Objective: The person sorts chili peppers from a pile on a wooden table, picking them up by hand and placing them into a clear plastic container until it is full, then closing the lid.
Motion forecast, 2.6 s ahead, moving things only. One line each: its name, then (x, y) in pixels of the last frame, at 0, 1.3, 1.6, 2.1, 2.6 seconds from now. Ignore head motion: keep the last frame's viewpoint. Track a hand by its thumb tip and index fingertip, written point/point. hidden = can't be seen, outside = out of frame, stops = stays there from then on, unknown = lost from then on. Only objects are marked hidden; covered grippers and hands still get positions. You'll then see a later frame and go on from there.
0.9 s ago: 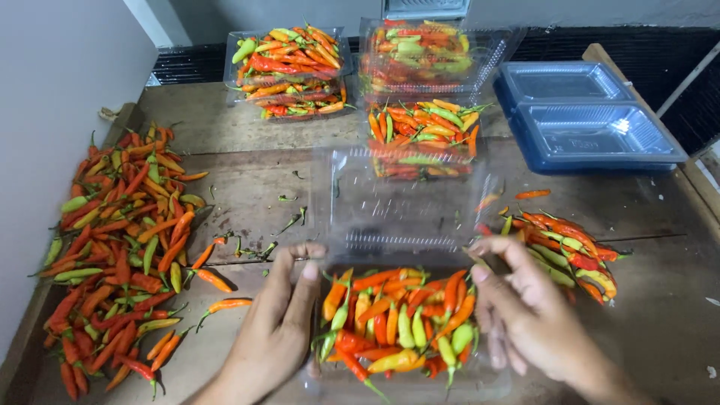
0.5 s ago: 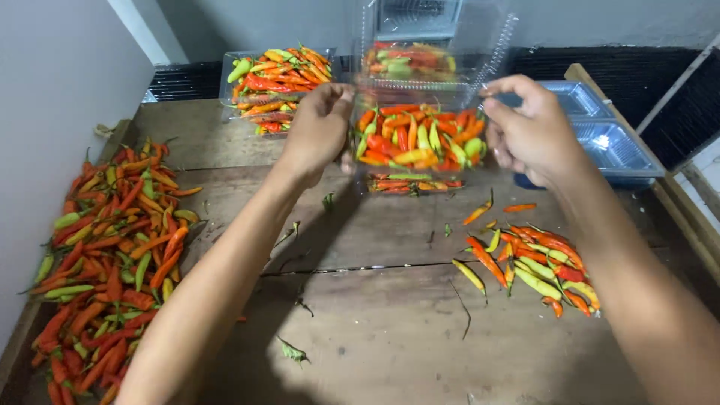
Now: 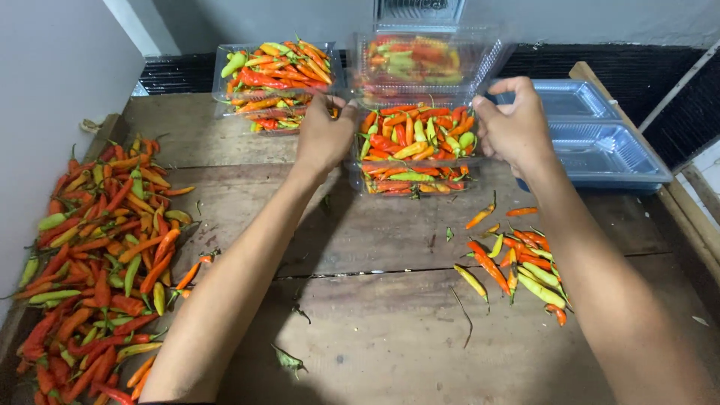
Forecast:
left hand: (357, 105)/(348, 108) (309, 117)/(315, 150) (529, 193)/(507, 186) (563, 183)/(553, 172) (565, 182)/(551, 179)
right hand: (480, 98)/(491, 90) (557, 112)/(551, 109) (587, 148)/(592, 149) (658, 135)/(662, 166) (658, 137)/(662, 171)

